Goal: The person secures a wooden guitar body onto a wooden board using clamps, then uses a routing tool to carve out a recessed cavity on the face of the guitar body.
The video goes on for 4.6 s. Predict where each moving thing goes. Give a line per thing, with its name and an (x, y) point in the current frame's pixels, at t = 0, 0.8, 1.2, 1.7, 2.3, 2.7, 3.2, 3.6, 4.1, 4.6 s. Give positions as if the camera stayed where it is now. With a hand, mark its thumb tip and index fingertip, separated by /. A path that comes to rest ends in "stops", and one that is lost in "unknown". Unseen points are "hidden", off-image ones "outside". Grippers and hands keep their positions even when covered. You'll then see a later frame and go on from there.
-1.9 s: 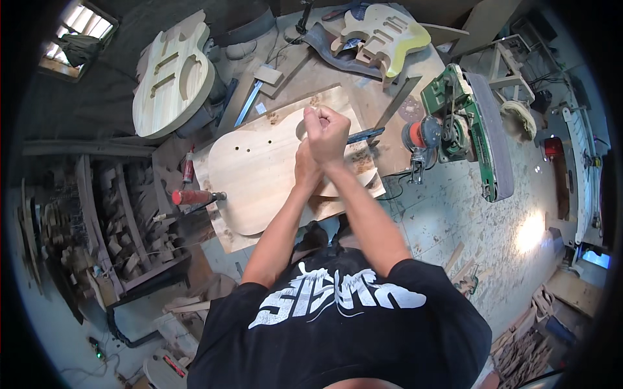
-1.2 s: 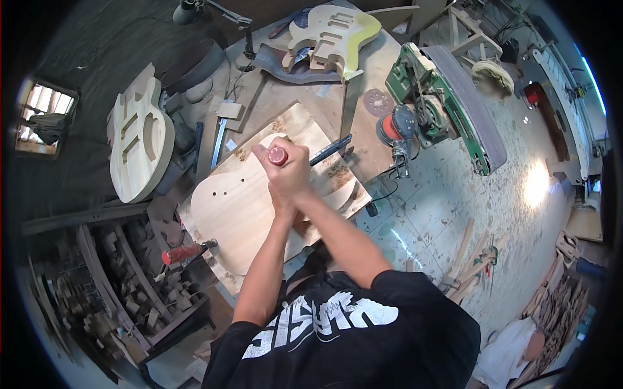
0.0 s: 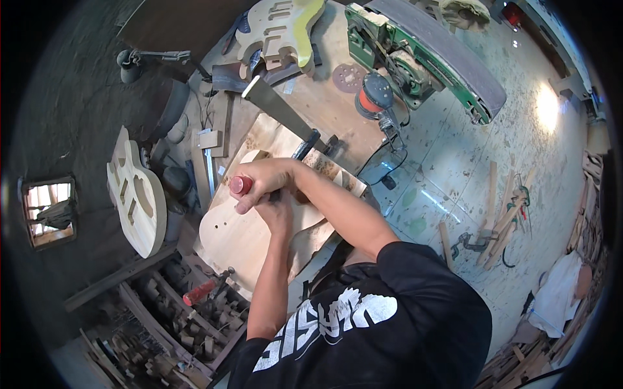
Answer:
F-clamp with red handle: (301, 153) (292, 161) (294, 165) (294, 165) (294, 162) (292, 162) (297, 159) (299, 152) stops
left hand: (281, 182)/(274, 179) (274, 191)/(259, 185) (274, 193)/(266, 185) (289, 187)/(270, 180) (282, 184)/(270, 181) (289, 178)/(276, 174) (291, 180)/(275, 175) (293, 177)/(278, 172) (295, 176)/(279, 169) (293, 181)/(285, 177)
right hand: (242, 216)/(251, 200) (234, 220)/(240, 210) (236, 216)/(239, 203) (225, 198)/(243, 193) (228, 199)/(242, 191) (252, 208)/(257, 195) (233, 191)/(250, 188) (244, 200)/(254, 193) (253, 203)/(257, 193) (249, 180)/(249, 180)

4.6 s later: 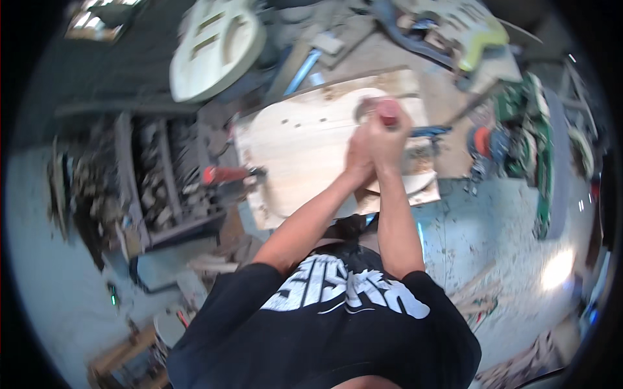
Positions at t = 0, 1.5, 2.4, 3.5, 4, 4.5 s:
F-clamp with red handle: (421, 132) (435, 133) (437, 133) (425, 134) (426, 133) (440, 134)
left hand: (386, 142)/(379, 132) (377, 137)/(365, 119) (378, 135)/(371, 126) (373, 141)/(362, 123) (374, 142)/(363, 124) (379, 132)/(370, 120)
right hand: (371, 112)/(370, 111) (346, 136)/(359, 126) (342, 135)/(352, 132) (348, 104)/(365, 113) (337, 118)/(352, 122) (350, 136)/(358, 132)

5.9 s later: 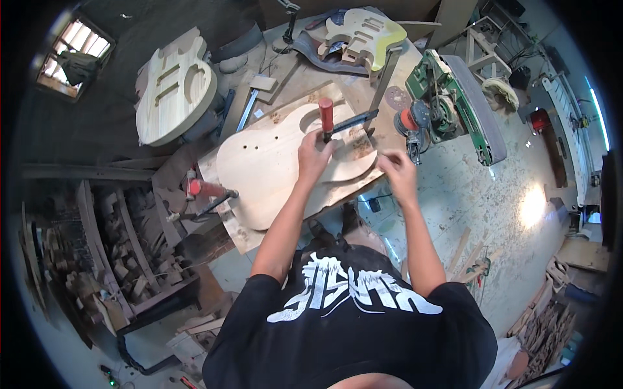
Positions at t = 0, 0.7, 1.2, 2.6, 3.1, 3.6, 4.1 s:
left hand: (332, 144)/(323, 133) (234, 234)/(235, 234) (216, 222)/(199, 219) (219, 204)/(219, 202) (246, 166)/(233, 164) (253, 179)/(242, 179) (238, 194)/(228, 182)
right hand: (380, 159)/(381, 155) (372, 194)/(368, 196) (308, 203)/(302, 193) (216, 191)/(209, 184) (213, 182)/(227, 167) (247, 174)/(252, 171) (294, 177)/(296, 177)

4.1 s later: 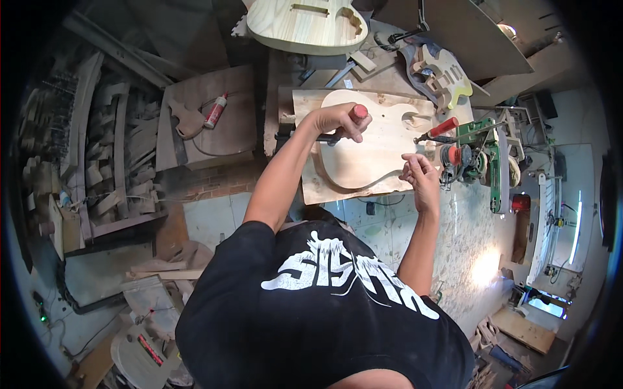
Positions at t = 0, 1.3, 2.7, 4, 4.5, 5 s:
F-clamp with red handle: (326, 138) (328, 136) (334, 137) (328, 137) (329, 137) (309, 135)
left hand: (364, 144)/(353, 128) (351, 135)/(342, 122) (349, 139)/(340, 125) (348, 140)/(339, 126) (348, 142)/(339, 129) (353, 113)/(342, 120)
right hand: (412, 156)/(404, 157) (418, 195)/(410, 196) (406, 201)/(397, 203) (398, 208)/(390, 210) (395, 213)/(387, 215) (398, 218)/(391, 220)

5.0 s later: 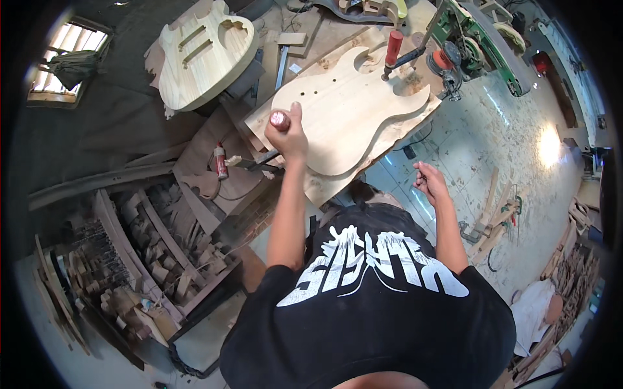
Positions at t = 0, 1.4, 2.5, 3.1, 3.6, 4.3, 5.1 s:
F-clamp with red handle: (273, 155) (278, 151) (284, 147) (277, 153) (285, 148) stops
left hand: (296, 106)/(292, 120) (319, 109)/(306, 123) (315, 101)/(308, 113) (313, 128)/(300, 124) (275, 139)/(271, 140) (272, 137)/(271, 138) (271, 142)/(269, 144)
right hand: (421, 162)/(416, 167) (421, 170)/(418, 175) (345, 123)/(344, 99) (295, 113)/(287, 105) (277, 122)/(287, 119) (284, 130)/(295, 125) (273, 125)/(291, 127)

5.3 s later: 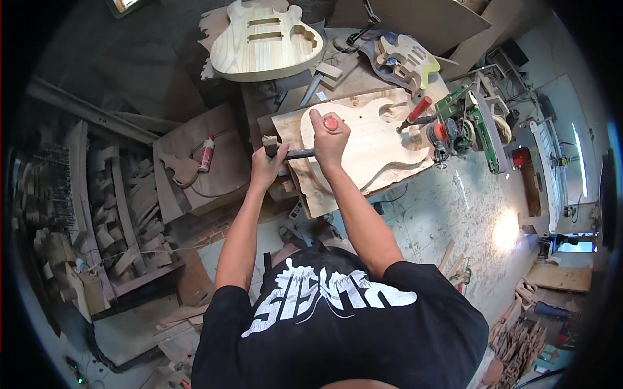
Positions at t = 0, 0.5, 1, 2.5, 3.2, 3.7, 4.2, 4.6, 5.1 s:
left hand: (287, 145)/(283, 152) (287, 145)/(283, 151) (286, 145)/(283, 151) (274, 143)/(272, 151) stops
right hand: (312, 112)/(318, 129) (306, 127)/(316, 138) (309, 137)/(319, 140) (296, 123)/(305, 133) (299, 122)/(307, 134) (301, 132)/(313, 138) (300, 122)/(308, 129) (301, 114)/(307, 127) (299, 127)/(309, 137)

